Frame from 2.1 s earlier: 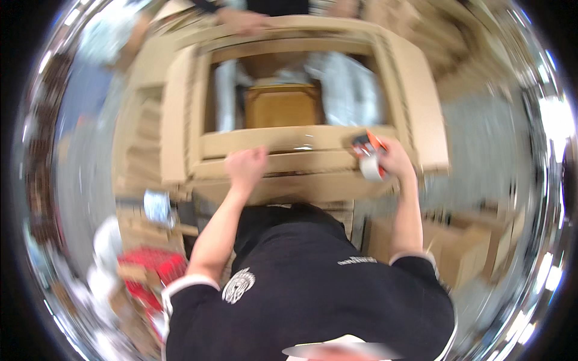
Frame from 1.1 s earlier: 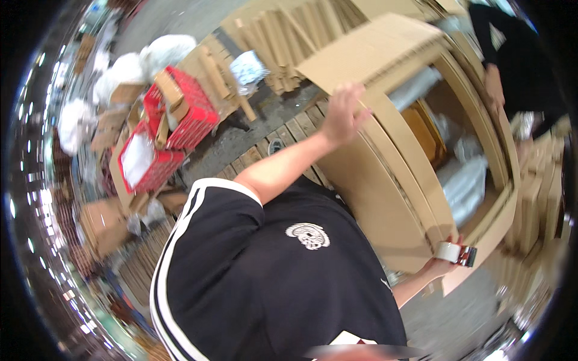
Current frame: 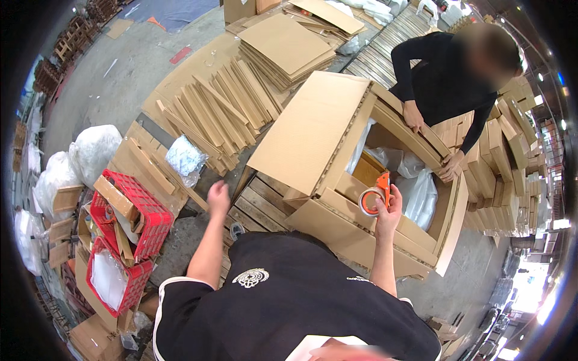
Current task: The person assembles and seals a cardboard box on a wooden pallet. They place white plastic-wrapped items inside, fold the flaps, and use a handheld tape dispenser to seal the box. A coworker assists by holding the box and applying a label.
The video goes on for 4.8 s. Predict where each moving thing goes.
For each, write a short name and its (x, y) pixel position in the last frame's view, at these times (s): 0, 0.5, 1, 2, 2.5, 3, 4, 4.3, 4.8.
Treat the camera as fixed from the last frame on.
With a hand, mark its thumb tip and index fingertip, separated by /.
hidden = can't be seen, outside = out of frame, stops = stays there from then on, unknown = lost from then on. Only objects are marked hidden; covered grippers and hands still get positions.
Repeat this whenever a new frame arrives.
orange tape dispenser: (375, 197) (377, 197) (331, 105) (313, 134) (315, 138) (317, 130) (305, 175) (367, 248) (421, 248)
large cardboard box: (366, 180) (362, 180) (370, 210) (365, 219) stops
flat cardboard sheet: (284, 42) (284, 42) (284, 42) (290, 67) (283, 64) (293, 63) (271, 59) (311, 155) (349, 177)
left hand: (224, 188)/(222, 185) (299, 147)/(292, 143) (296, 198)/(297, 196) (290, 76)/(287, 78) (290, 76)/(287, 76) (283, 86)/(287, 88) (271, 194)/(273, 183) (276, 280)/(280, 264) (224, 281)/(221, 266)
right hand: (376, 200)/(390, 186) (385, 195)/(381, 185) (336, 114)/(339, 97) (320, 136)/(322, 130) (319, 133)/(326, 140) (323, 136)/(327, 126) (309, 181)/(310, 161) (364, 246)/(367, 237) (419, 249)/(423, 245)

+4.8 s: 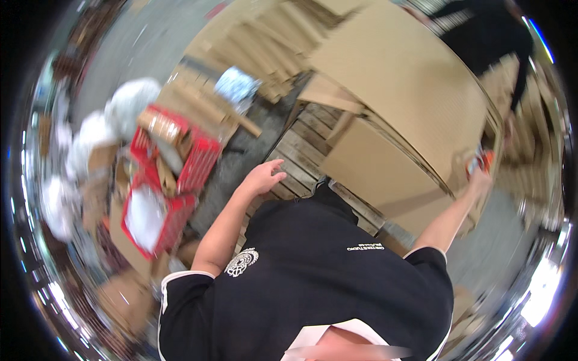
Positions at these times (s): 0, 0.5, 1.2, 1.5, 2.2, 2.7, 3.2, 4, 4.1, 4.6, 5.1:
orange tape dispenser: (480, 163) (247, 190) (269, 243) (260, 249) (254, 242) (253, 244) (250, 243) (224, 191) (232, 186) (377, 221) (377, 201)
small white packet: hidden hidden hidden hidden (250, 106) (242, 104) (245, 111) (318, 201) (376, 211) (493, 239) (472, 215)
left hand: (282, 177)/(279, 164) (214, 215)/(224, 213) (258, 242)/(271, 243) (248, 246)/(264, 249) (244, 242)/(255, 239) (244, 242)/(255, 244) (241, 241)/(252, 242) (224, 184)/(230, 183) (231, 180)/(237, 177) (376, 226)/(386, 205) (378, 203)/(378, 191)
right hand: (478, 163)/(481, 161) (249, 193)/(244, 178) (249, 101)/(252, 101) (250, 95)/(251, 97) (250, 101)/(251, 102) (239, 106)/(242, 102) (245, 111)/(247, 110) (325, 209)/(322, 197) (378, 220)/(378, 207) (488, 243)/(491, 238) (467, 220)/(470, 220)

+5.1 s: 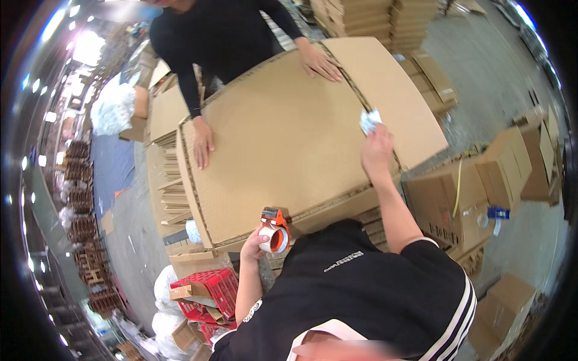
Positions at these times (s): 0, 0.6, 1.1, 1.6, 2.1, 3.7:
orange tape dispenser: (274, 232) (267, 236) (275, 241) (253, 214) (265, 216) hidden
large cardboard box: (298, 153) (298, 153) (298, 153) (298, 153) (298, 153) (311, 167)
flat cardboard sheet: (280, 149) (283, 142) (289, 158) stops
left hand: (265, 238)/(274, 222) (256, 244)/(275, 217) (265, 245)/(282, 223) (237, 219)/(261, 196) (250, 214)/(269, 203) (275, 194)/(253, 184)
right hand: (372, 132)/(376, 126) (383, 136)/(374, 132) (391, 126)/(393, 117) (335, 147)/(339, 125) (349, 146)/(354, 128) (444, 158)/(441, 147)

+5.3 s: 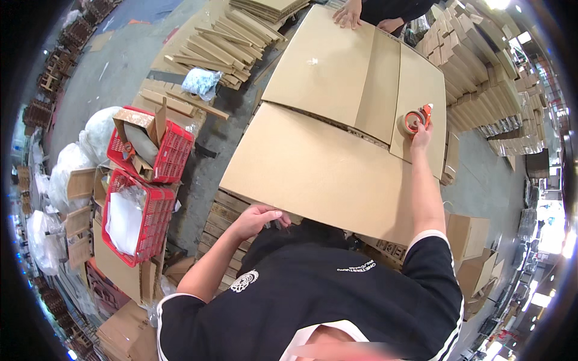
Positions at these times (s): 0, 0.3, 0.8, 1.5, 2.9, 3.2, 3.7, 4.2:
orange tape dispenser: (417, 120) (412, 113) (402, 122) (436, 124) (480, 191) (480, 195) (479, 181) (434, 132)
large cardboard box: (343, 131) (347, 111) (347, 111) (347, 111) (345, 122) (343, 123) (345, 127) (348, 124)
scrap of clear tape: (312, 61) (312, 61) (313, 61) hidden (305, 53) (289, 34) hidden hidden
left hand: (279, 213)/(286, 214) (291, 192)/(287, 174) (306, 73)/(299, 75) (210, 36)/(199, 39) (302, 52)/(301, 46) (283, 35)/(284, 35) (239, 39)/(233, 38) (366, 108)/(373, 80)
right hand: (419, 121)/(425, 115) (414, 117)/(416, 109) (409, 123)/(403, 111) (443, 125)/(431, 107) (492, 193)/(490, 172) (488, 196)/(489, 177) (490, 181)/(491, 159) (439, 138)/(437, 126)

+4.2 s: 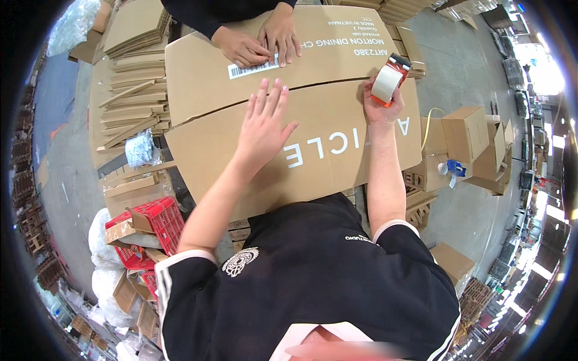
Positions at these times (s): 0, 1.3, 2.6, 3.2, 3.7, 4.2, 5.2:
orange tape dispenser: (389, 80) (360, 110) stops
large cardboard box: (291, 108) (288, 130) stops
left hand: (294, 122)/(281, 84) (289, 123)/(279, 102) (286, 135)/(278, 121) (286, 131)/(281, 119) (285, 134)/(291, 117) (291, 137)/(297, 120) (278, 154)/(281, 130)
right hand: (399, 88)/(389, 71) outside (391, 75)/(387, 69) (373, 72)/(385, 61) (395, 257)/(392, 254) (369, 201)/(376, 202) (397, 89)/(412, 89)

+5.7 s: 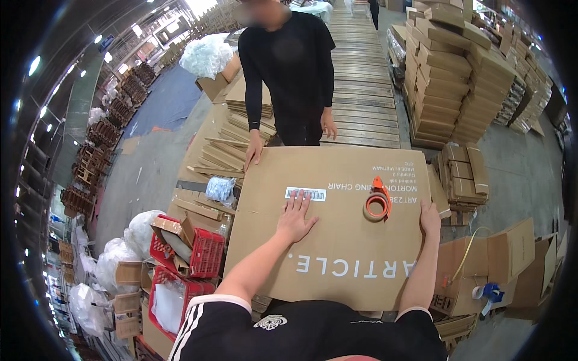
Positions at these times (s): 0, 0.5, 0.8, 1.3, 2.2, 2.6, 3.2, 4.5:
orange tape dispenser: (377, 201) (377, 201) (377, 201) (377, 201) (377, 201) (377, 201) (372, 224) (337, 179)
left hand: (317, 217)/(307, 193) (317, 221)/(308, 197) (318, 221)/(310, 197) (321, 221)/(315, 201) (251, 250)/(251, 241) (340, 233)/(338, 211) (337, 243)/(337, 222) (300, 247)/(296, 225)
right hand: (423, 200)/(428, 207) (448, 192)/(447, 192) (421, 191)/(426, 192) (419, 193)/(435, 194) (420, 208)/(438, 199) (416, 211)/(435, 204) (385, 225)/(389, 218) (344, 173)/(351, 166)

